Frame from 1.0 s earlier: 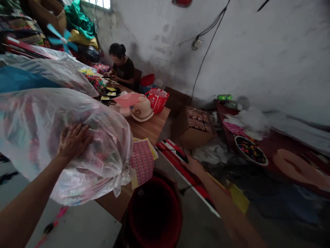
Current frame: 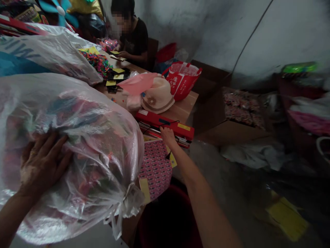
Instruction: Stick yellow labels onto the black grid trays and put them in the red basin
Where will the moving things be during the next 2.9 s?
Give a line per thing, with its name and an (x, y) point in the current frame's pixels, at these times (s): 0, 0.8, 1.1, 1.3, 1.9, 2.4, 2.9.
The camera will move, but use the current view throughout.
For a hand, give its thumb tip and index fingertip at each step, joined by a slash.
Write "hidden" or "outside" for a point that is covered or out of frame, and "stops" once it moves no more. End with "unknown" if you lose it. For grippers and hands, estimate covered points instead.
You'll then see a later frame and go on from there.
left hand: (69, 152)/(65, 134) (61, 158)/(59, 141) (58, 157)/(59, 141) (106, 165)/(104, 144) (153, 183)/(154, 180) (167, 187)/(167, 185) (151, 179)/(151, 180)
right hand: (162, 133)/(161, 130) (158, 158)/(158, 156) (168, 167)/(167, 167) (166, 162)/(163, 157) (182, 148)/(179, 144) (171, 134)/(174, 133) (169, 125)/(174, 126)

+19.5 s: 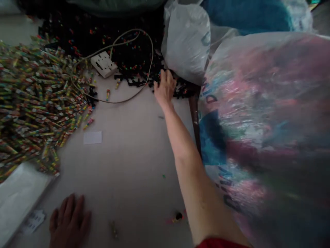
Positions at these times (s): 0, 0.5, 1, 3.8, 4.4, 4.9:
small white date label: (93, 138) (93, 138) (87, 147) outside stops
left hand: (85, 212)/(81, 197) (79, 214)/(75, 198) (68, 230)/(64, 210) unknown
right hand: (157, 84)/(165, 75) (119, 102)/(122, 93) (71, 161)/(70, 162) outside outside outside

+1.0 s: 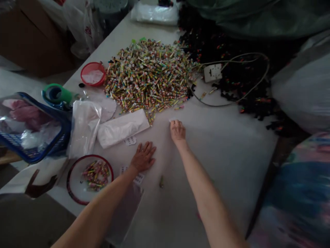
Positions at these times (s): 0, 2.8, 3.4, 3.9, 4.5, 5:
small white date label: (173, 122) (133, 176) stops
red-rimmed white bowl of candies: (90, 179) (90, 179) (90, 179) (90, 179) (84, 187) (75, 214)
right hand: (174, 124)/(169, 124) (162, 219)/(166, 209) (157, 220)/(160, 212) (157, 229)/(159, 218) (53, 234)/(51, 221) outside/(20, 240)

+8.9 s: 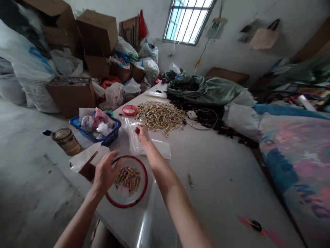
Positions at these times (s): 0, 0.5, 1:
stack of clear plastic bags: (130, 136) (139, 137) (138, 139)
left hand: (122, 161)/(120, 152) (142, 141)/(137, 137) (141, 144)/(136, 139)

